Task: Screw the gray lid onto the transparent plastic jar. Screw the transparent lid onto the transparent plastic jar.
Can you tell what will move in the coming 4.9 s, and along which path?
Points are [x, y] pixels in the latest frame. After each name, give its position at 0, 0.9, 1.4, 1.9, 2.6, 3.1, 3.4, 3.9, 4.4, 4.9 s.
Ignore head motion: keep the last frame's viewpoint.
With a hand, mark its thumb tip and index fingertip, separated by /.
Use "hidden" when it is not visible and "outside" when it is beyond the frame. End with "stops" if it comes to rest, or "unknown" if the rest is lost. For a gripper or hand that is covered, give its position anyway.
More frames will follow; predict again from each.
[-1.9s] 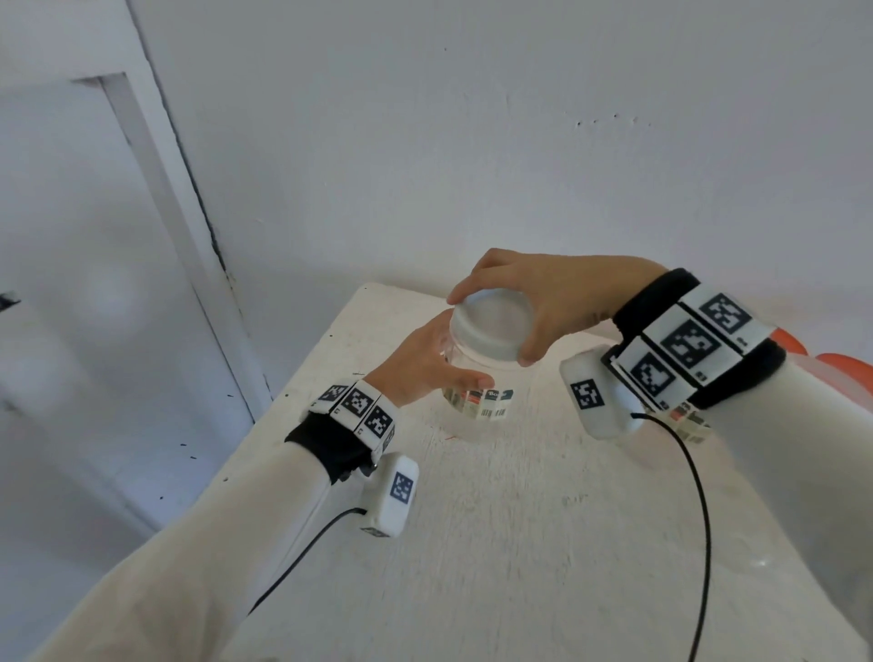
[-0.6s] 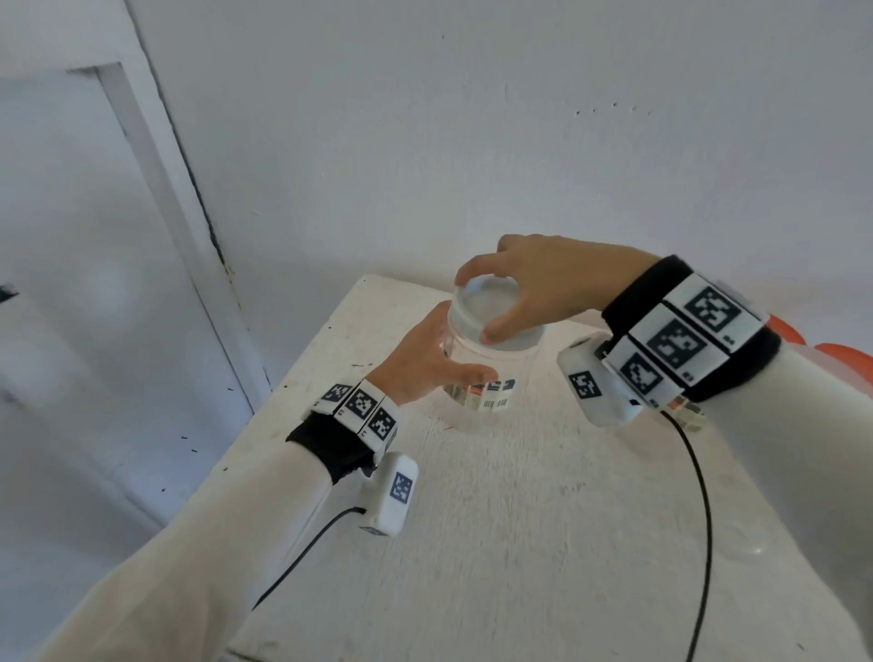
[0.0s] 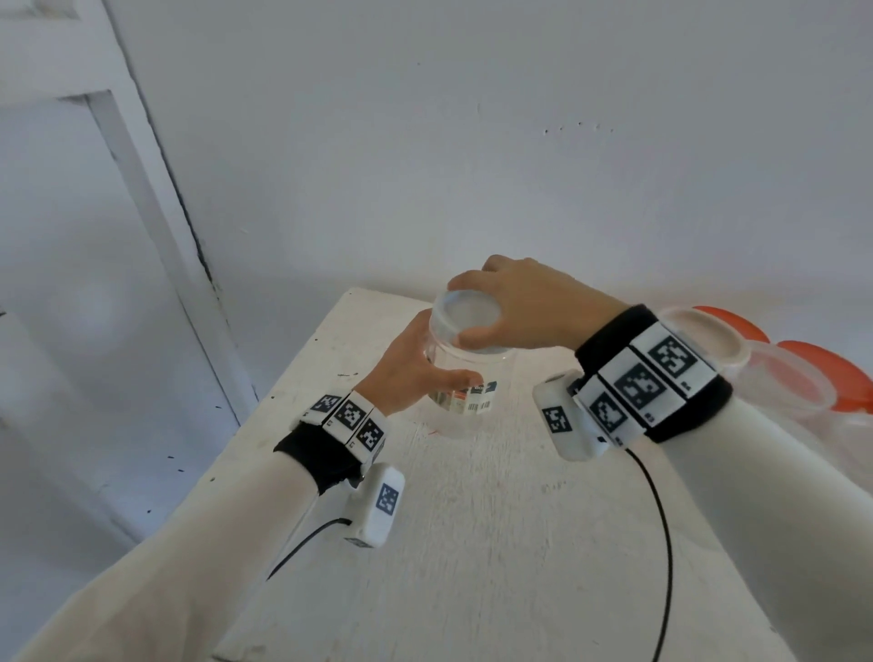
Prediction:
gray lid: [468, 315] [501, 293] [384, 242] [375, 238] [378, 227] stops
labeled clear jar with gray lid: [467, 373] [494, 348] [385, 291] [376, 283] [378, 272] stops
labeled clear jar with pink lid: [707, 348] [618, 369] [488, 312] [445, 273] stops
clear jar with transparent lid: hidden [769, 481] [769, 481] [769, 481] [769, 481] [769, 481] [769, 481] [726, 471] [667, 439] [536, 367]
clear jar with transparent lid: hidden hidden hidden hidden hidden hidden [862, 450] outside outside [687, 422]
left hand: [488, 376]/[462, 309] [511, 346]/[479, 291] [400, 284]/[370, 248] [379, 279]/[353, 238] [386, 273]/[360, 233] [381, 245]/[338, 206] [512, 312]/[517, 302] [786, 502]/[774, 459] [746, 493]/[752, 430] [574, 387]/[585, 334]
right hand: [448, 335]/[445, 279] [602, 361]/[656, 294] [478, 321]/[522, 253] [432, 288]/[475, 246] [426, 283]/[470, 249] [468, 293]/[509, 260] [568, 321]/[586, 298] outside [872, 519]/[857, 457] [689, 451]/[655, 387]

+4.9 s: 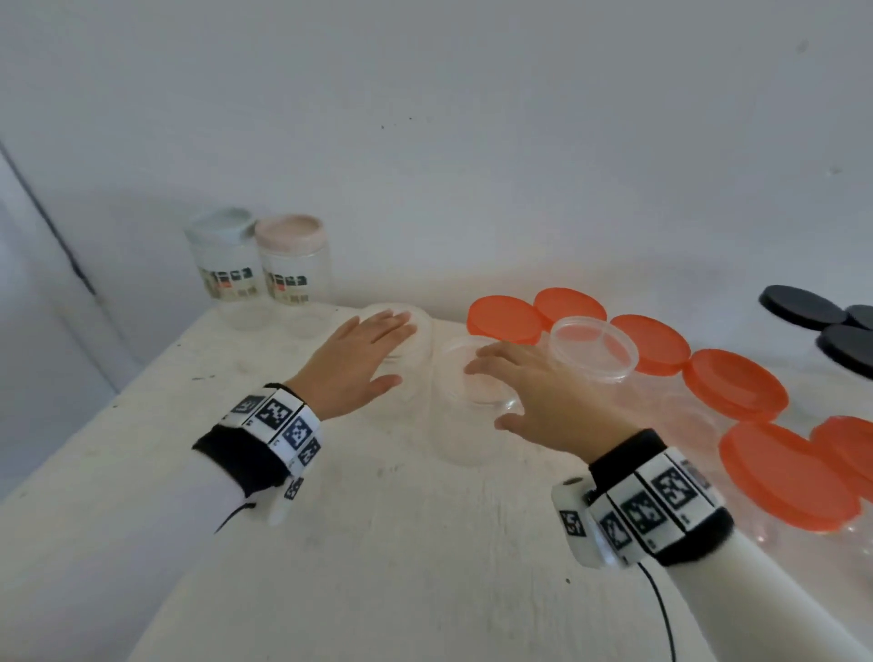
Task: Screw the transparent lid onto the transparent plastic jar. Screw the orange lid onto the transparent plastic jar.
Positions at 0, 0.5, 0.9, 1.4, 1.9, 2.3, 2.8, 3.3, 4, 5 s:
clear jar with transparent lid: [391, 355] [371, 309] [369, 296] [366, 291] [366, 291] [364, 289] [363, 291] stops
clear jar with transparent lid: [473, 393] [420, 335] [412, 319] [414, 311] [424, 299] [424, 299] [433, 300] stops
clear jar with transparent lid: [589, 364] [589, 364] [589, 364] [589, 364] [589, 364] [589, 364] [589, 364] [566, 366] [416, 379] [386, 234]
left hand: [403, 371]/[413, 319] [360, 346]/[373, 301] [358, 324]/[372, 282] [362, 316]/[371, 275] [361, 313]/[371, 275] [362, 310]/[372, 272] [368, 306]/[373, 267] [376, 312]/[371, 271] [414, 409]/[406, 329] [388, 231]/[359, 181]
right hand: [491, 421]/[462, 363] [420, 358]/[414, 314] [413, 339]/[411, 298] [413, 327]/[414, 288] [420, 311]/[424, 273] [422, 309]/[422, 273] [459, 322]/[479, 274] [560, 376]/[571, 346] [424, 397]/[424, 362] [493, 345]/[490, 320]

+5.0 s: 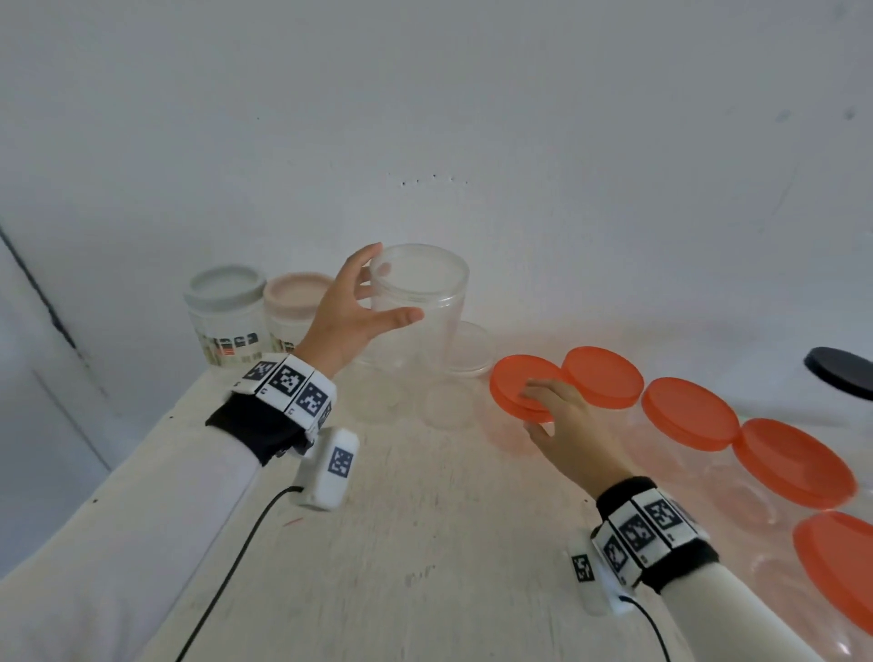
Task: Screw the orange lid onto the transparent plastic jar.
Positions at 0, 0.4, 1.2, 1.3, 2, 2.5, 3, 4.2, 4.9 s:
clear jar with orange lid: [524, 400] [525, 399] [524, 398] [524, 398] [526, 386] [528, 384] [552, 396] stops
clear jar with orange lid: [825, 576] [825, 576] [825, 576] [825, 576] [825, 576] [825, 576] [830, 569] [667, 516] [580, 491]
clear jar with orange lid: outside outside outside outside outside outside outside outside [745, 576]
left hand: [424, 311]/[384, 247] [432, 297]/[390, 237] [453, 332]/[433, 283] [481, 383]/[480, 348] [483, 414]/[483, 363] [494, 400]/[493, 348] [697, 542]/[696, 500] [728, 579]/[657, 463] [610, 531]/[555, 433]
right hand: [528, 420]/[522, 390] [531, 419]/[522, 393] [532, 417]/[530, 388] [532, 414]/[531, 385] [529, 401]/[531, 371] [536, 403]/[543, 362] [797, 532]/[801, 499] outside [755, 638]/[738, 537]

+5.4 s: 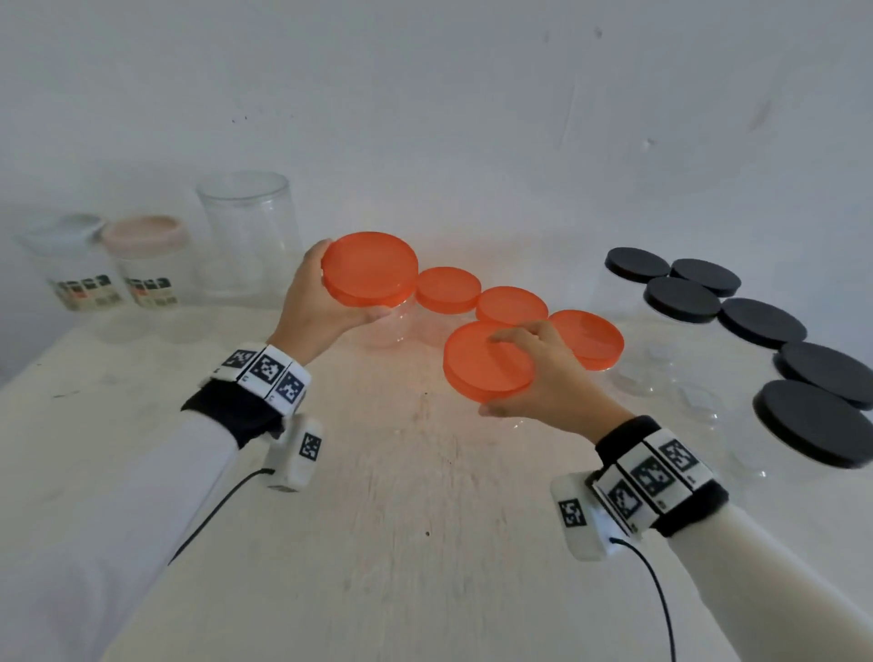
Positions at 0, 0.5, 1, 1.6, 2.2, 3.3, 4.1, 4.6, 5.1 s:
clear jar with orange lid: [587, 348] [587, 348] [587, 348] [587, 348] [587, 348] [587, 348] [570, 355] [547, 325] [529, 263]
clear jar with orange lid: [371, 287] [378, 259] [379, 252] [383, 253] [384, 255] [374, 249] stops
clear jar with orange lid: [488, 378] [466, 268] [457, 260] stops
left hand: [395, 310]/[339, 241] [392, 271]/[344, 215] [392, 260]/[346, 213] [401, 306]/[370, 227] [382, 324]/[378, 233] [452, 282]/[454, 237] [457, 282]/[455, 233] [456, 284]/[457, 234] [448, 289]/[455, 238]
right hand: [478, 410]/[487, 335] [446, 277]/[473, 228] [439, 267]/[490, 222] [445, 304]/[476, 257] [447, 311]/[480, 264] [517, 316]/[511, 295] [549, 374]/[565, 323] [535, 344]/[546, 305] [517, 275]/[551, 231]

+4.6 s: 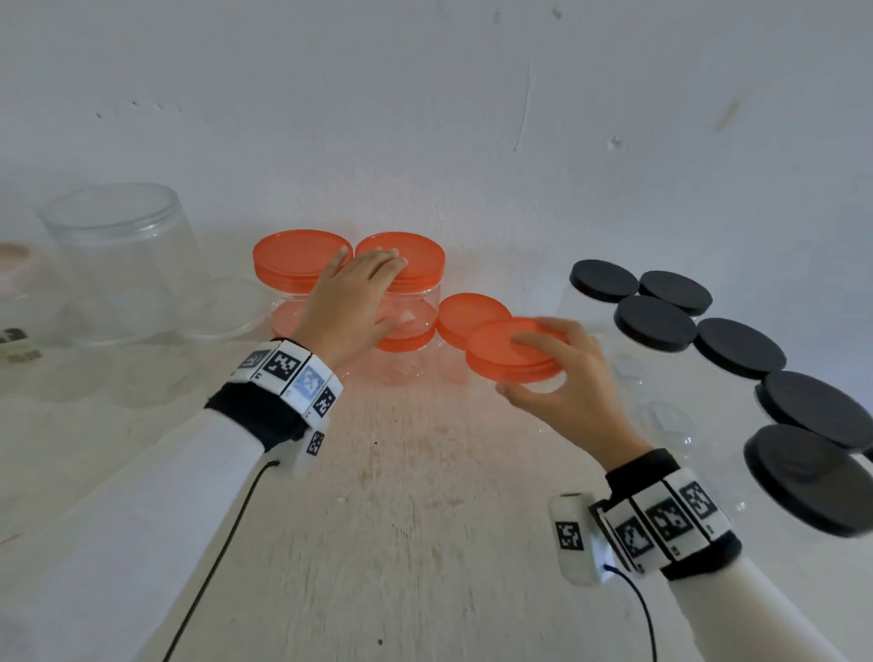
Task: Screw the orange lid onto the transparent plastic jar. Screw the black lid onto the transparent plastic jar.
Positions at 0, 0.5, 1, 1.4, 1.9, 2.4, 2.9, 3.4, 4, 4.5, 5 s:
clear jar with orange lid: [511, 366] [487, 286] [489, 288] [487, 286] [483, 278] stops
tall clear jar with black lid: [788, 505] [788, 505] [788, 505] [788, 505] [788, 505] [788, 505] [758, 509] [547, 473] [469, 432] [463, 407] [482, 403]
tall clear jar with black lid: [802, 423] [802, 423] [802, 423] [802, 423] [802, 423] [802, 423] [792, 450] [686, 470] [563, 380] [543, 337] [543, 332]
left hand: [403, 316]/[401, 257] [395, 321]/[400, 261] [398, 323]/[399, 264] [400, 320]/[399, 262] [439, 290]/[427, 225] [785, 526]/[747, 413] [810, 531]/[748, 434] [581, 464]/[516, 402] [495, 429]/[438, 366] [482, 409]/[445, 345] [515, 410]/[462, 333]
right hand: [499, 390]/[509, 341] [474, 303]/[510, 250] [474, 345]/[517, 304] [469, 339]/[516, 300] [541, 363]/[567, 322] outside [835, 454]/[838, 407] [737, 510]/[734, 441] [586, 401]/[580, 342] [563, 357]/[556, 308] [555, 343]/[567, 285]

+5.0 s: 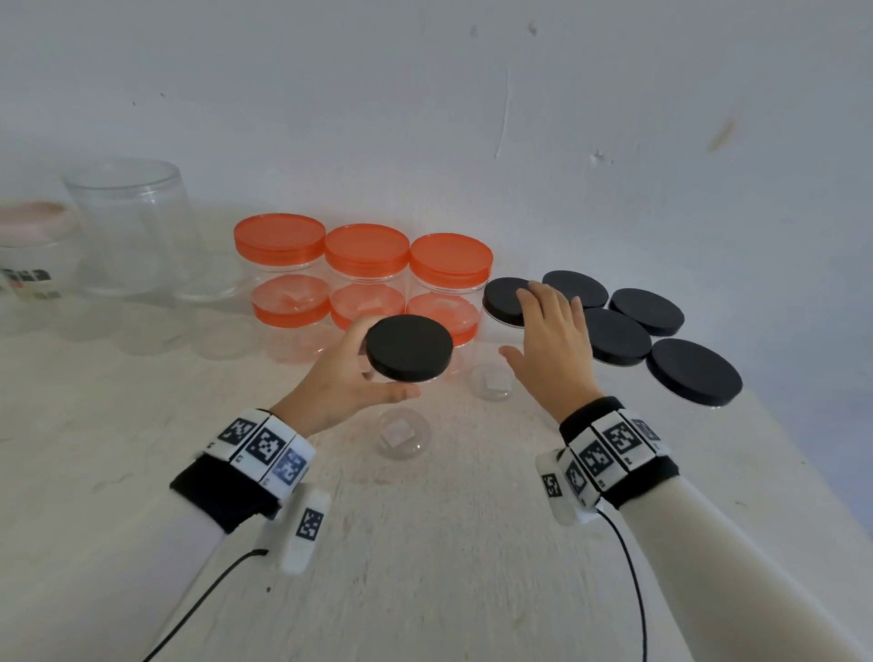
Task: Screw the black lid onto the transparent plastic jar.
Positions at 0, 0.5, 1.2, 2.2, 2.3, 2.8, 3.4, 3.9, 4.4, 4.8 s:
tall clear jar with black lid: [406, 384] [462, 371] stops
tall clear jar with black lid: [675, 401] [662, 401] [704, 470] [818, 372] stops
tall clear jar with black lid: [611, 360] [611, 360] [611, 360] [589, 377] [579, 377] [566, 419] stops
tall clear jar with black lid: [574, 296] [574, 296] [574, 296] [574, 296] [574, 296] [574, 296] [565, 318] [572, 322] [578, 323] [575, 305]
left hand: [425, 391]/[400, 316] [495, 378]/[469, 309] [488, 362]/[446, 314] [477, 365]/[433, 313] [479, 366]/[435, 313] [481, 365]/[437, 311] stops
right hand: [504, 343]/[523, 287] [642, 385]/[664, 346] [667, 470]/[649, 412] [619, 376]/[621, 321] [593, 375]/[591, 324] [605, 417]/[573, 382] [561, 321]/[556, 275] [572, 317]/[564, 276] [572, 321]/[569, 274] [548, 308]/[534, 264]

